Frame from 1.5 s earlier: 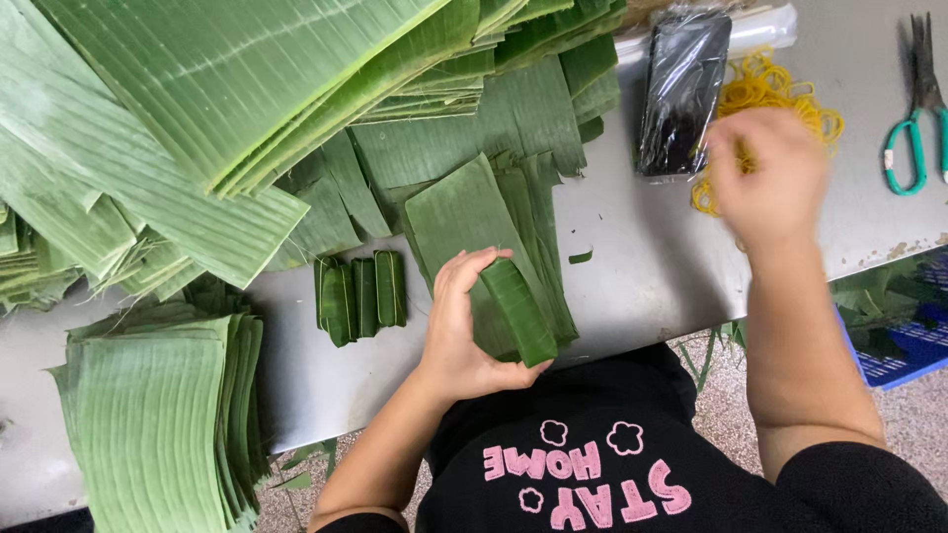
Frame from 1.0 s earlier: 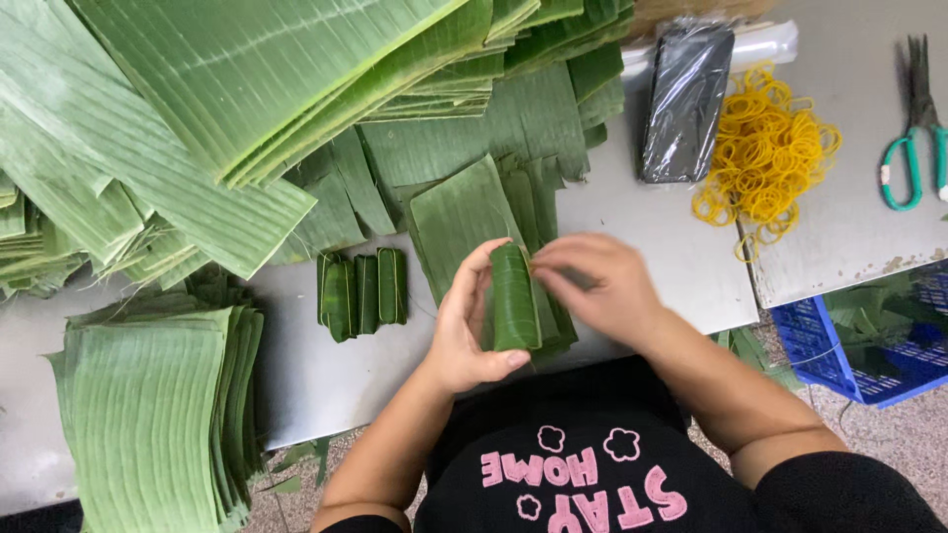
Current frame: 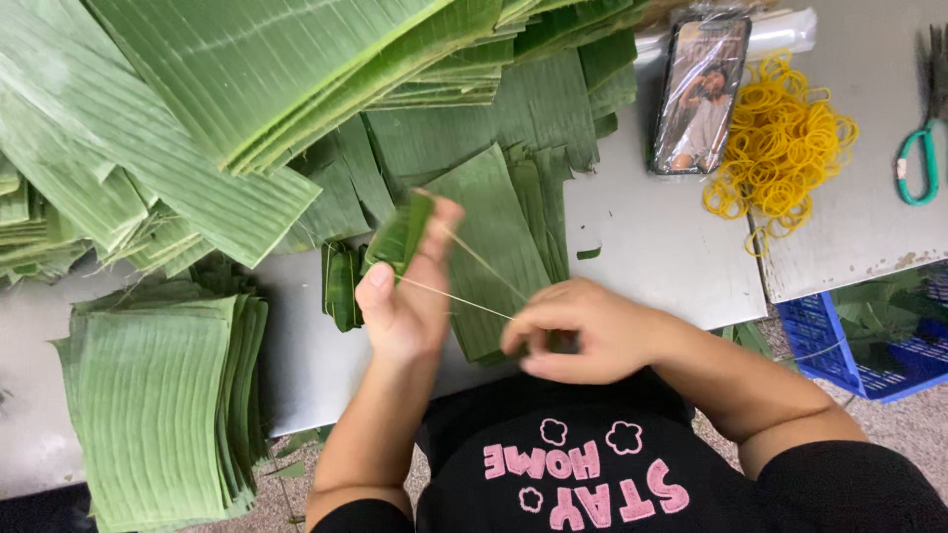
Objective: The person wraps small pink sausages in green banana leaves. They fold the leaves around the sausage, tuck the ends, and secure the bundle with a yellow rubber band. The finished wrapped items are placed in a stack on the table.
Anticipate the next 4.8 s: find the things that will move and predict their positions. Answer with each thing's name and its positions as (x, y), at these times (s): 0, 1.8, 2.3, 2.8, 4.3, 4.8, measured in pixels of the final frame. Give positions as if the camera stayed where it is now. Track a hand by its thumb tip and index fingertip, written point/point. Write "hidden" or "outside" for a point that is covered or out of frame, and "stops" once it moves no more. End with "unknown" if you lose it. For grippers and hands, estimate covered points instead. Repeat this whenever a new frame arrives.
banana leaf bundle: (397, 237) (385, 275) stops
bunch of pink sausages in plastic: hidden outside outside outside (294, 295) (294, 295)
left hand: (431, 285)/(437, 207) (18, 329)/outside outside outside (201, 264)/(141, 246) (128, 88)/(60, 71)
right hand: (537, 358)/(525, 346) (487, 328)/(467, 306) (595, 239)/(574, 230) (385, 304)/(353, 262) unknown

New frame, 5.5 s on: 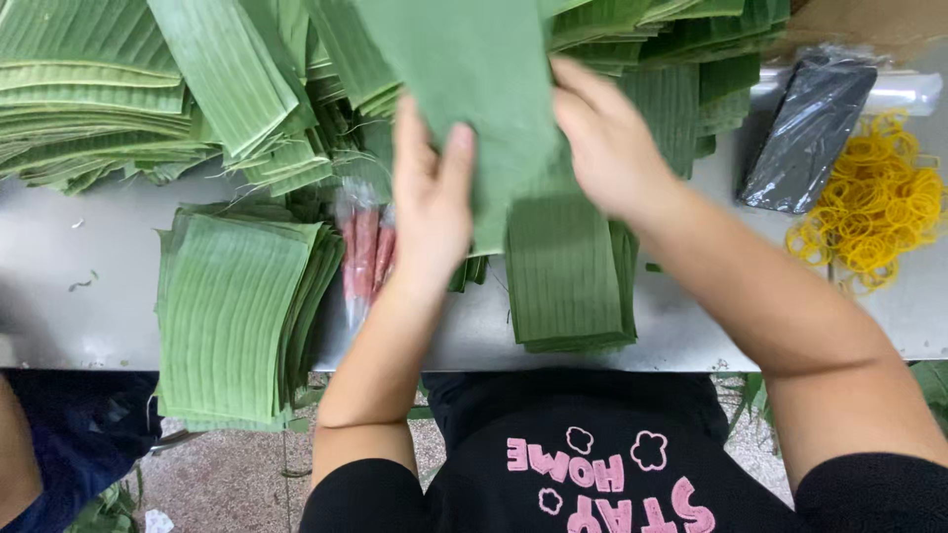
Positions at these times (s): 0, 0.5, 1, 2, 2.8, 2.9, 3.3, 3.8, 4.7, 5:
banana leaf strip: (474, 104) (585, 189) (580, 238) (563, 325) (639, 242) (626, 188) (559, 231) (565, 239) (580, 251) (578, 250)
pink sausage in plastic: hidden hidden hidden hidden hidden hidden hidden (363, 217) (566, 285) (566, 279)
left hand: (465, 128)/(412, 63) (578, 239)/(581, 206) (554, 228)/(568, 220) (587, 259)/(596, 252) (467, 297)/(472, 313) (440, 351)/(419, 352) (358, 238)/(352, 234) (363, 230)/(349, 229) (542, 290)/(535, 287) (555, 310)/(555, 280)
right hand: (552, 78)/(517, 68) (619, 236)/(622, 204) (674, 295)/(657, 291) (610, 318)/(601, 259) (648, 248)/(643, 233) (634, 253)/(628, 235) (541, 306)/(523, 282) (530, 312)/(529, 271) (595, 286)/(619, 293) (586, 312)/(578, 280)

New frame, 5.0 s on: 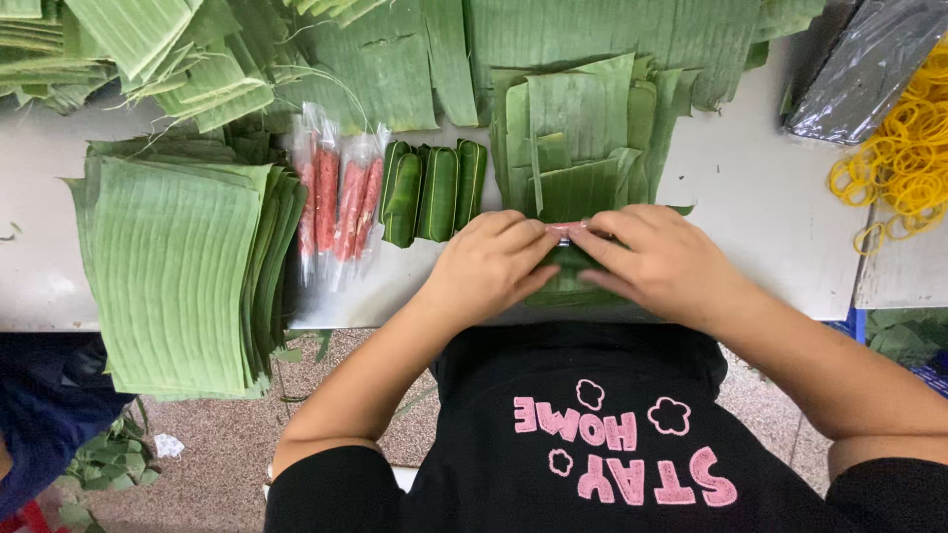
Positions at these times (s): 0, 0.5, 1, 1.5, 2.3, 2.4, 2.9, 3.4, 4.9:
banana leaf strip: (578, 195) (580, 197) (558, 199) (571, 205) (576, 220) (572, 216) hidden hidden hidden
banana leaf wrapper sheet: (581, 110) (581, 110) (581, 110) (581, 110) (572, 160) (571, 158) (568, 157) (564, 166) (576, 252)
left hand: (550, 265)/(551, 231) (567, 241)/(564, 218) (549, 291)/(557, 267) (544, 278)/(561, 249) (567, 235)/(561, 213) (563, 226)/(558, 207) (564, 197)/(565, 167) (583, 182)/(571, 127) (584, 253)/(594, 188)
right hand: (585, 267)/(576, 231) (587, 238)/(582, 207) (586, 229)/(570, 202) (594, 283)/(582, 222) (588, 238)/(591, 209) (589, 237)/(588, 210) (597, 207)/(586, 173) (602, 188)/(600, 137) (580, 273)/(577, 211)

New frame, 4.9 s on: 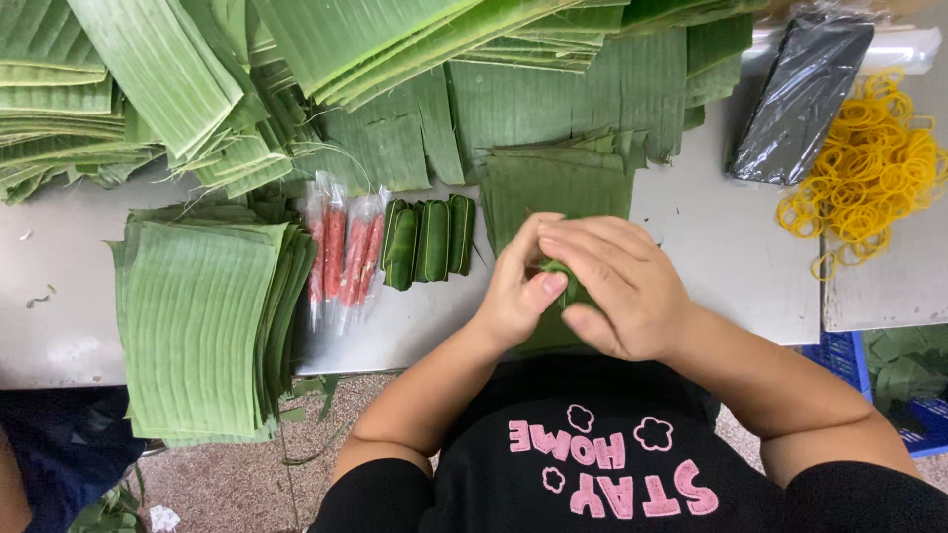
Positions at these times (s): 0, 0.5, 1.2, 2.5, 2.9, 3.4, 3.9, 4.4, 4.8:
banana leaf wrapper sheet: (560, 281) (579, 277) (606, 271) (583, 266) (541, 259) (530, 247) (600, 287) (571, 250) (552, 273)
yellow rubber band: hidden hidden hidden hidden hidden (558, 269) (606, 239) (557, 250) (557, 289)
left hand: (565, 282)/(573, 223) (547, 288)/(619, 283) (582, 307)/(608, 235) (569, 318)/(591, 211) (534, 305)/(543, 209) (524, 295)/(541, 201) (596, 337)/(572, 223) (556, 293)/(579, 202) (586, 290)/(533, 229)
right hand: (560, 299)/(554, 244) (563, 294)/(557, 270) (620, 250)/(601, 239) (615, 252)/(616, 249) (563, 258)/(569, 250) (562, 260)/(567, 254) (654, 200)/(634, 241) (574, 310)/(580, 299) (629, 255)/(602, 220)

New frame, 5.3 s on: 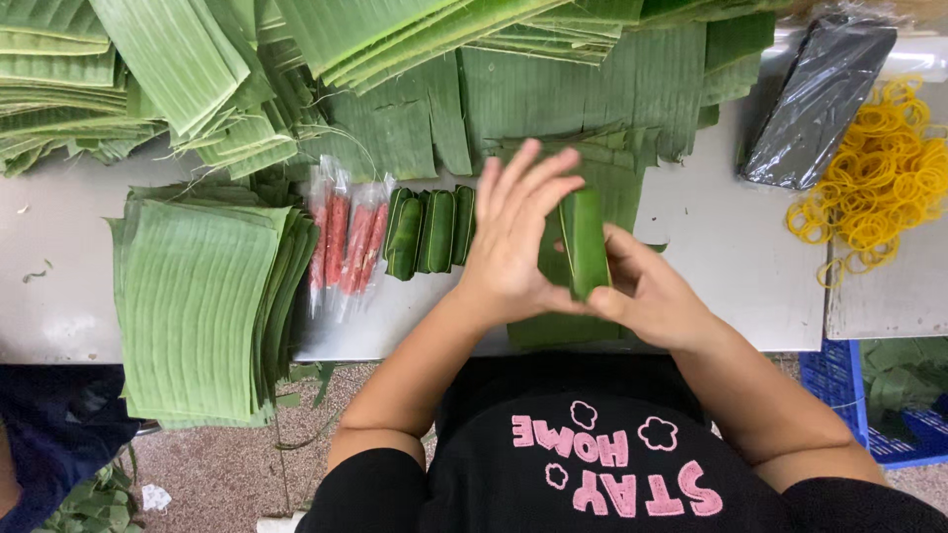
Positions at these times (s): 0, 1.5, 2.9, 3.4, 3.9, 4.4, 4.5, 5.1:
banana leaf wrapper sheet: (585, 243) (414, 233) stops
banana leaf strip: hidden (203, 65) (609, 160) (624, 255) (570, 312) (617, 245) (608, 212) (593, 200)
left hand: (605, 305)/(580, 184) (222, 58)/(168, 37) (531, 258)/(522, 224) (577, 269)/(595, 255) (593, 292)/(596, 279) (438, 248)/(432, 234) (394, 230)/(389, 219) (538, 201)/(537, 191)
right hand: (602, 289)/(579, 237) (580, 291)/(560, 276) (619, 201)/(584, 195) (667, 250)/(634, 216) (583, 305)/(596, 260) (638, 275)/(632, 266) (615, 288)/(600, 274) (600, 257)/(599, 235)

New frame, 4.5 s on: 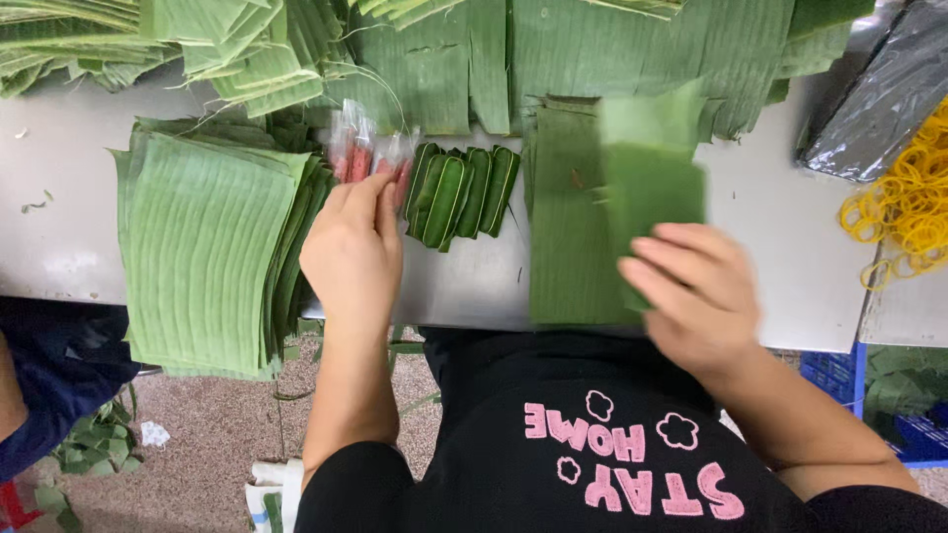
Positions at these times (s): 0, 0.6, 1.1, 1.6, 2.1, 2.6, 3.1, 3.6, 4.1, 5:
banana leaf strip: (652, 192) (631, 178) (628, 170) (593, 194) (593, 199) (602, 200) (596, 200) (596, 200) (596, 192) (598, 167)
pink sausage in plastic: hidden hidden hidden hidden (368, 174) (381, 187) (591, 253) (588, 257) hidden hidden
left hand: (417, 195)/(413, 183) (570, 176)/(571, 164) (569, 209)/(572, 190) (382, 324)/(395, 310) (362, 187)/(352, 185) (400, 211)/(376, 183) (562, 253)/(568, 234) (558, 250)/(539, 261) (585, 251)/(582, 235) (584, 207)/(582, 191)
right hand: (650, 275)/(638, 258) (633, 241)/(636, 217) (616, 247)/(590, 210) (585, 275)/(551, 239) (568, 288)/(554, 237) (563, 294)/(565, 237) (611, 279)/(594, 255) (625, 261)/(645, 271) (606, 256)/(602, 233) (619, 216)/(605, 192)

